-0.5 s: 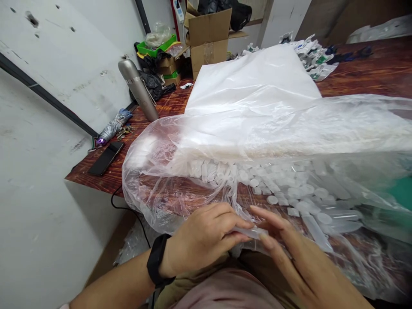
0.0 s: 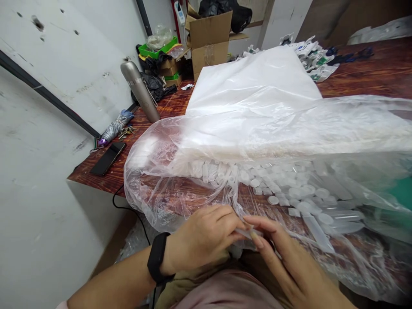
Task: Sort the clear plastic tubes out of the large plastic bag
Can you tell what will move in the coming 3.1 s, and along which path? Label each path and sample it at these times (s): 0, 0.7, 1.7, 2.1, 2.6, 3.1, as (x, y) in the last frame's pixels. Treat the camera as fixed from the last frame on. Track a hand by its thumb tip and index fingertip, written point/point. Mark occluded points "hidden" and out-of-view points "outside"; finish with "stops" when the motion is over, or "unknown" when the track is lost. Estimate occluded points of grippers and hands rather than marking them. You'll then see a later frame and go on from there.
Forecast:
bunch of clear plastic tubes: (245, 232) (217, 179) (237, 242) (243, 240) (244, 240) (249, 249)
left hand: (243, 234)/(242, 231) (210, 178)/(217, 175) (230, 242)/(241, 231) (229, 234)/(247, 217) (237, 231)/(254, 202) (239, 231)/(261, 201)
right hand: (259, 236)/(246, 218) (259, 202)/(249, 188) (260, 244)/(246, 216) (253, 229)/(241, 207) (259, 235)/(245, 211) (266, 242)/(253, 214)

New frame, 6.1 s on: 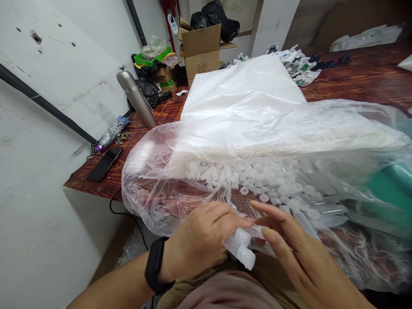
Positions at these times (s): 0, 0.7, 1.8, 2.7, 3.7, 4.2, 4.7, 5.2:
bunch of clear plastic tubes: (241, 245) (234, 240) (209, 175) (219, 212) (216, 211) (214, 170) (221, 187) (232, 212)
left hand: (237, 228)/(249, 223) (237, 233)/(238, 233) (210, 177)/(211, 172) (237, 210)/(227, 202) (236, 208)/(227, 201) (208, 168)/(219, 166) (214, 169)/(219, 162) (244, 217)/(241, 201)
right hand: (263, 232)/(252, 208) (251, 238)/(235, 220) (261, 203)/(253, 188) (255, 222)/(260, 212) (250, 223)/(241, 207) (235, 197)/(224, 191) (260, 202)/(254, 191) (260, 221)/(256, 206)

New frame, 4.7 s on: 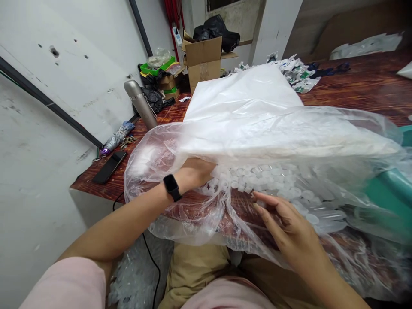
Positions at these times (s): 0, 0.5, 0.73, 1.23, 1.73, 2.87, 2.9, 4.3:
bunch of clear plastic tubes: (220, 190) (230, 215) (210, 198) (221, 218) (220, 222) hidden hidden hidden
small translucent tube cap: hidden (257, 216) (260, 216) (255, 223) (256, 233) hidden hidden hidden
left hand: (214, 173)/(219, 167) (241, 220)/(239, 205) (230, 193)/(224, 185) (242, 210)/(228, 204) (238, 214)/(226, 207) (129, 216)/(111, 216) (135, 214)/(120, 212) (239, 227)/(240, 217)
right hand: (258, 206)/(252, 195) (256, 223)/(252, 208) (258, 223)/(258, 210) (258, 223)/(253, 210) (258, 232)/(248, 208) (283, 222)/(275, 200) (280, 220)/(271, 199) (256, 228)/(244, 219)

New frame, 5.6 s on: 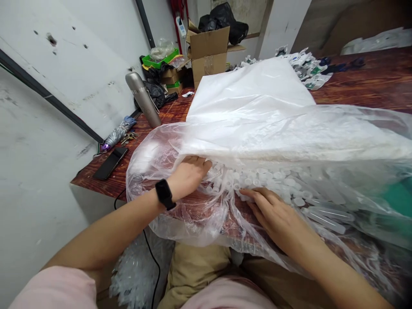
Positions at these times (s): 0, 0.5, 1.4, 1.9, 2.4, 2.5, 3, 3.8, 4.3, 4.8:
bunch of clear plastic tubes: (209, 174) (236, 205) (240, 238) (227, 196) (213, 175) (221, 181) (219, 205) (225, 221) (232, 224) (288, 221)
small translucent tube cap: hidden hidden hidden (241, 195) (260, 204) (267, 204) (265, 213) (260, 230) (267, 235) hidden
left hand: (202, 170)/(207, 170) (242, 211)/(240, 208) (239, 237)/(242, 234) (217, 195)/(225, 191) (212, 167)/(219, 165) (217, 177)/(225, 171) (232, 196)/(229, 193) (238, 216)/(237, 211) (241, 217)/(240, 210) (297, 231)/(306, 228)
right hand: (252, 201)/(240, 191) (272, 213)/(265, 200) (260, 238)/(243, 220) (246, 205)/(240, 190) (259, 206)/(249, 196) (267, 207)/(254, 195) (264, 216)/(266, 205) (264, 233)/(257, 209) (265, 245)/(262, 217) (332, 228)/(318, 203)

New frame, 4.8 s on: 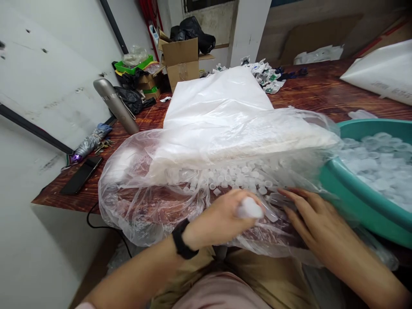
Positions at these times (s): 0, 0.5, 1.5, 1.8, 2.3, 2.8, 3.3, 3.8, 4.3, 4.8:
bunch of clear plastic tubes: (250, 209) (247, 207) (197, 209) (196, 208) (203, 213) (204, 218) (204, 222) (210, 226) (202, 196) (253, 200)
small translucent tube cap: hidden hidden hidden hidden (258, 197) (235, 221) (237, 227) (243, 232) hidden hidden
left hand: (256, 217)/(263, 213) (240, 206)/(251, 206) (207, 195)/(202, 188) (207, 193)/(201, 193) (214, 199)/(204, 197) (216, 210)/(203, 203) (218, 217)/(205, 211) (224, 221)/(212, 212) (225, 190)/(214, 179) (240, 200)/(246, 201)
right hand: (286, 209)/(277, 190) (266, 200)/(254, 186) (250, 182)/(244, 172) (257, 197)/(251, 185) (256, 198)/(251, 185) (237, 229)/(232, 214) (234, 236)/(229, 215) (242, 238)/(237, 211) (256, 205)/(251, 186) (262, 188)/(258, 182)

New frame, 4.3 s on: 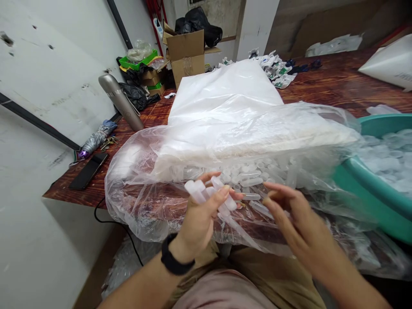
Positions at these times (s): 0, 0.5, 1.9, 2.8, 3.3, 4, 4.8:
bunch of clear plastic tubes: (209, 194) (261, 199) (235, 262) (231, 267) (232, 276) (232, 278) (229, 277)
left hand: (234, 188)/(221, 177) (247, 199)/(253, 200) (236, 237)/(240, 232) (232, 241)/(239, 239) (233, 248)/(237, 247) (236, 250)/(244, 243) (236, 258)/(240, 247)
right hand: (265, 204)/(260, 185) (271, 187)/(266, 181) (260, 241)/(248, 228) (257, 254)/(242, 226) (252, 256)/(239, 235) (260, 259)/(246, 219) (271, 270)/(251, 231)

